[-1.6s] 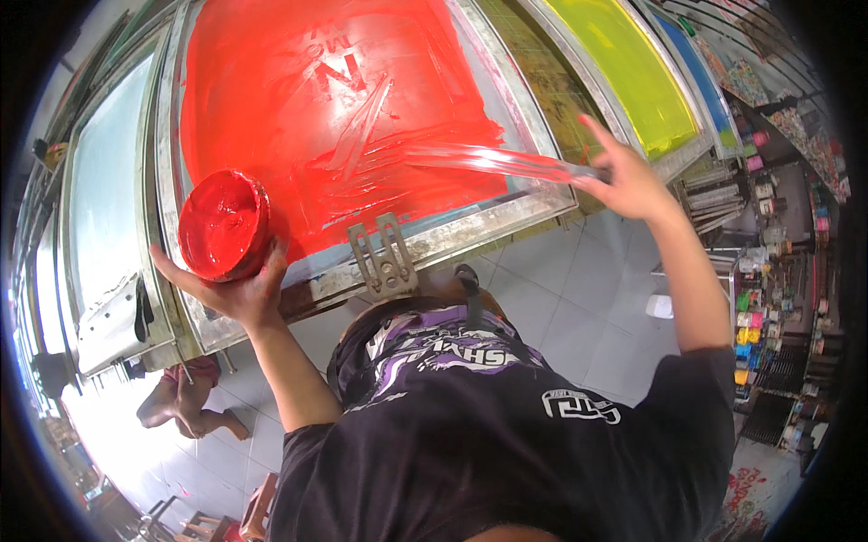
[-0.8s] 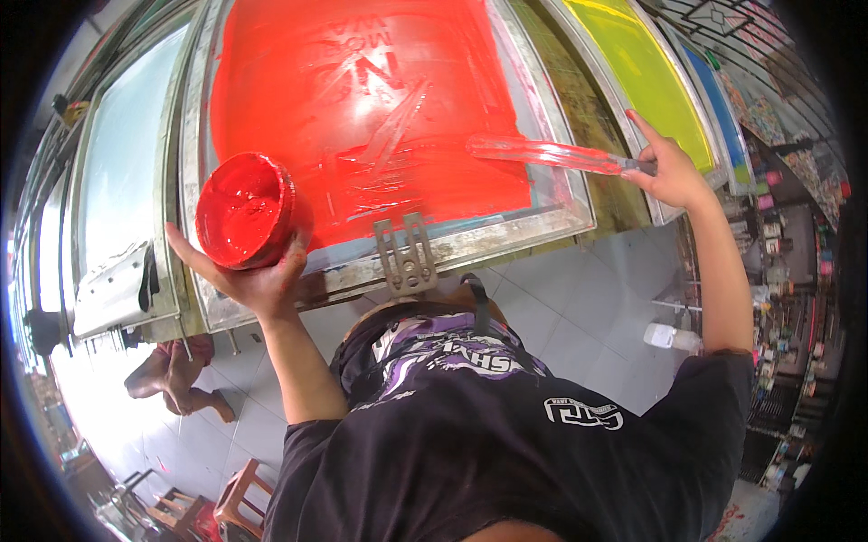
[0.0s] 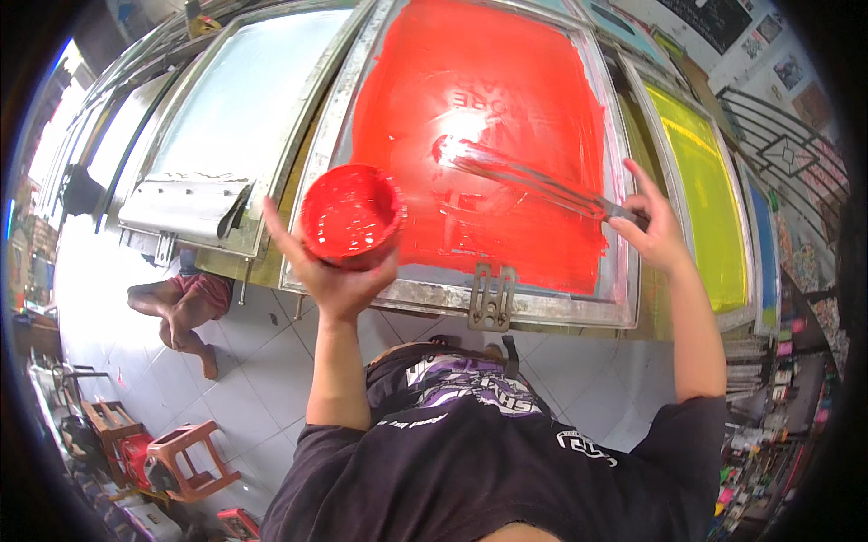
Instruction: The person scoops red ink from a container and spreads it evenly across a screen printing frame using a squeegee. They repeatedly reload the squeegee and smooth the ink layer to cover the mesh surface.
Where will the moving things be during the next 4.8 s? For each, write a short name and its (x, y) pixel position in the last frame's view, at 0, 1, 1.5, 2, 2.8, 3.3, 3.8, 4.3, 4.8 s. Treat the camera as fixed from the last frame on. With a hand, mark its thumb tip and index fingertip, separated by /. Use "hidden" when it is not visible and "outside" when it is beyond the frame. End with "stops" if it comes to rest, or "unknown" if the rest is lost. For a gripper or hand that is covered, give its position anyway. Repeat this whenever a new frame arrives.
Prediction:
red ink tub: (353, 217) (418, 191) (397, 175) (394, 168) (375, 171) (338, 194) (325, 208) stops
long metal spatula with dark handle: (563, 194) (598, 213) (588, 201) (594, 236) (574, 237) (623, 194) (600, 148) (624, 145) (648, 155)
left hand: (392, 244)/(270, 200) (448, 217)/(324, 159) (436, 205)/(300, 154) (443, 205)/(305, 145) (417, 195)/(276, 157) (381, 212)/(256, 192) (357, 229)/(248, 203) (356, 234)/(253, 200) (354, 232)/(253, 197)
right hand: (614, 221)/(628, 161) (702, 250)/(721, 127) (704, 247)/(753, 201) (713, 277)/(739, 271) (643, 278)/(653, 206) (654, 255)/(664, 205) (625, 200)/(637, 164) (633, 193)/(647, 166) (636, 216)/(666, 189)

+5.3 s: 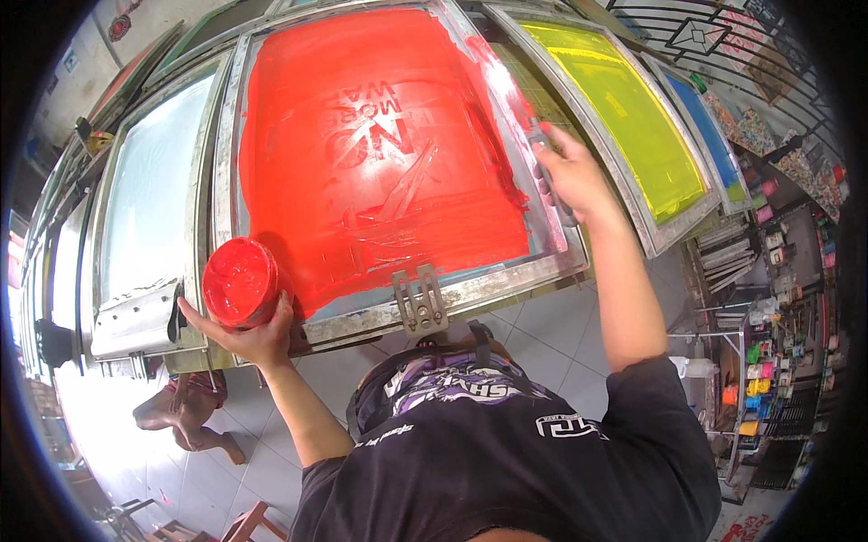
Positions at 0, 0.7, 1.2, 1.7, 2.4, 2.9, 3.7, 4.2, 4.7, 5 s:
red ink tub: (244, 283) (246, 285) (246, 286) (246, 285) (248, 283) (246, 288) (237, 300) stops
long metal spatula with dark handle: (525, 119) (504, 148) (480, 143) (422, 140) (362, 150) (415, 81) (350, 73) (346, 147) (381, 205) (415, 197)
left hand: (278, 292)/(183, 296) (282, 294)/(184, 295) (284, 296)/(186, 297) (284, 297)/(185, 300) (285, 293)/(188, 299) (282, 300)/(188, 304) (273, 304)/(183, 323) (264, 304)/(181, 327) stops
right hand: (534, 151)/(542, 128) (513, 179)/(519, 152) (490, 173)/(493, 157) (433, 168)/(439, 149) (407, 166)/(379, 143) (444, 97)/(423, 75) (385, 75)/(362, 65) (403, 124)/(366, 125) (433, 160)/(394, 174) (477, 162)/(434, 162)

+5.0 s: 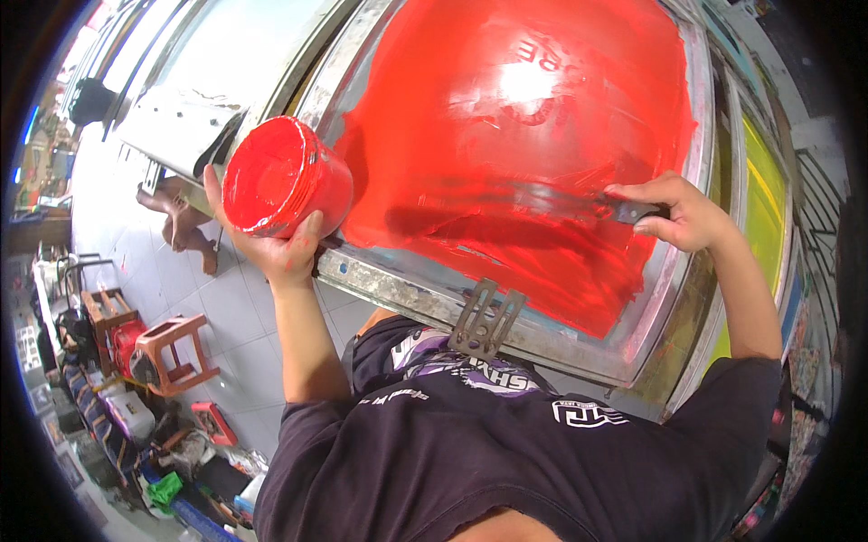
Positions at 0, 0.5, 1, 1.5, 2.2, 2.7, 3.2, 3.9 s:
red ink tub: (285, 180) (292, 174) (290, 173) (287, 174) (503, 126) (495, 141) (466, 131) (517, 174)
long metal spatula with dark handle: (559, 203) (594, 192) (552, 243) (566, 267) (631, 105) (575, 237) (602, 332) (589, 212)
left hand: (318, 208)/(212, 168) (322, 209)/(221, 152) (319, 207)/(220, 153) (315, 207)/(217, 155) (531, 188)/(374, 27) (530, 199)/(353, 54) (507, 189)/(331, 63) (546, 231)/(393, 69)
right hand: (640, 226)/(606, 190) (648, 250)/(637, 210) (620, 286)/(598, 246) (632, 306)/(613, 264) (646, 298)/(675, 244) (606, 381)/(604, 336) (635, 453)/(634, 420) (574, 344)/(604, 269)

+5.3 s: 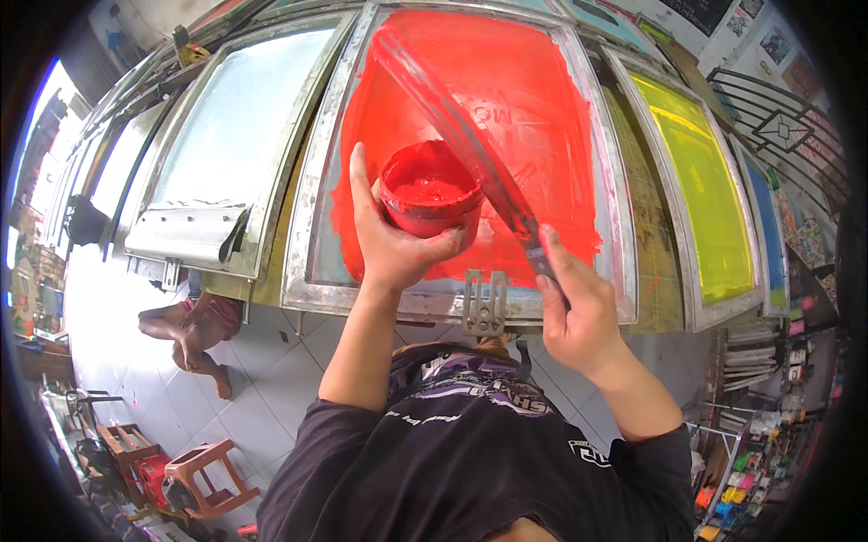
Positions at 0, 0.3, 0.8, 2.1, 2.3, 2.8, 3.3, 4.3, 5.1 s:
red ink tub: (431, 190) (380, 175) (342, 167) (311, 226) (304, 231) (305, 232) (300, 234) (309, 232) (312, 231)
long metal spatula with dark handle: (495, 176) (488, 211) (562, 237) (632, 281) (629, 297) (635, 324) (631, 286) (618, 212) (525, 162)
left hand: (454, 224)/(358, 144) (407, 206)/(312, 152) (374, 196)/(280, 151) (329, 253)/(250, 207) (325, 252)/(245, 212) (322, 255)/(247, 210) (321, 252)/(243, 214) (333, 252)/(245, 216) (336, 258)/(247, 215)
right hand: (548, 285)/(549, 224) (565, 312)/(543, 256) (625, 323)/(618, 276) (631, 339)/(646, 305) (627, 351)/(641, 321) (647, 372)/(650, 340) (653, 321)/(644, 299) (628, 237)/(626, 215) (532, 186)/(536, 159)

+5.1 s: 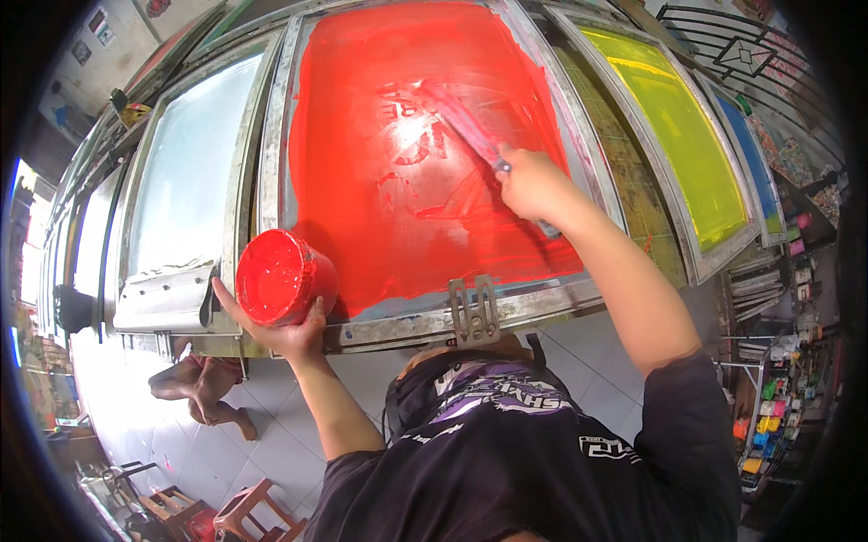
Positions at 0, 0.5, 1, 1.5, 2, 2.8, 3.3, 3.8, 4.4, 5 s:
red ink tub: (283, 279) (285, 277) (313, 265) (377, 204) (330, 209) (290, 249) (281, 273) stops
long metal spatula with dark handle: (488, 152) (565, 206) (564, 225) (496, 233) (543, 257) (552, 249) (577, 133) (565, 125) (557, 127) (552, 131)
left hand: (314, 301)/(217, 279) (316, 299)/(221, 277) (352, 292)/(241, 261) (421, 234)/(279, 194) (385, 237)/(235, 221) (333, 270)/(214, 254) (315, 286)/(211, 280) (319, 288)/(213, 281) stops
right hand: (501, 176)/(499, 145) (596, 250)/(587, 210) (612, 291)/(604, 248) (601, 287)/(573, 266) (655, 310)/(620, 287) (609, 317)/(590, 273) (583, 160)/(589, 129) (574, 149)/(579, 132) (560, 156)/(568, 129) (554, 156)/(563, 131)

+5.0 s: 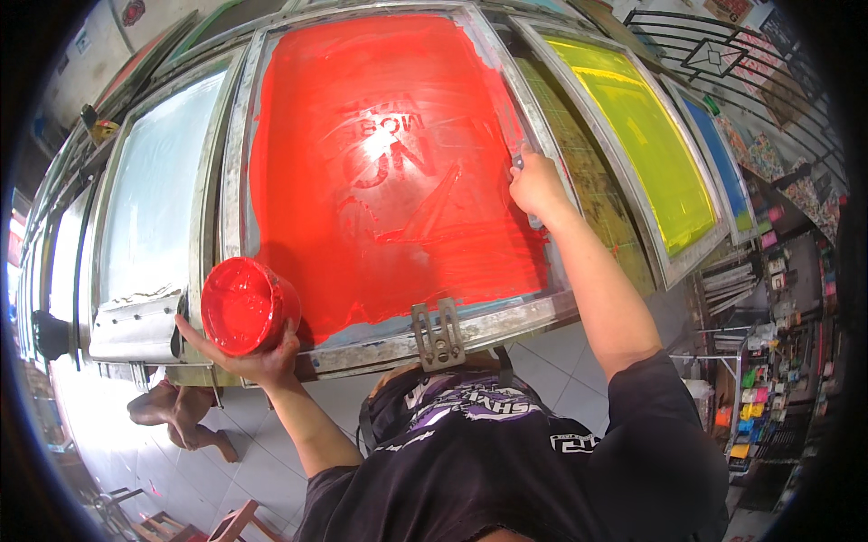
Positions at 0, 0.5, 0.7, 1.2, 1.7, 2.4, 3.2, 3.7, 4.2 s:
red ink tub: (250, 306) (247, 307) (248, 308) (247, 307) (247, 304) (385, 300) (379, 309) (376, 315) (370, 322)
long metal spatula with dark handle: (514, 145) (521, 140) (523, 152) (518, 172) (575, 153) (477, 177) (443, 185) (445, 186) (432, 189)
left hand: (287, 316)/(183, 314) (282, 317)/(181, 314) (283, 318)/(182, 315) (286, 317)/(180, 313) (281, 310)/(179, 314) (405, 356)/(315, 235) (400, 378)/(310, 239) (413, 387)/(288, 252) (410, 390)/(280, 254)
right hand: (516, 171)/(525, 144) (521, 165)/(531, 139) (527, 181)/(535, 151) (527, 194)/(527, 161) (598, 180)/(571, 166) (510, 199)/(468, 156) (474, 216)/(433, 166) (473, 221)/(435, 173) (454, 229)/(431, 181)

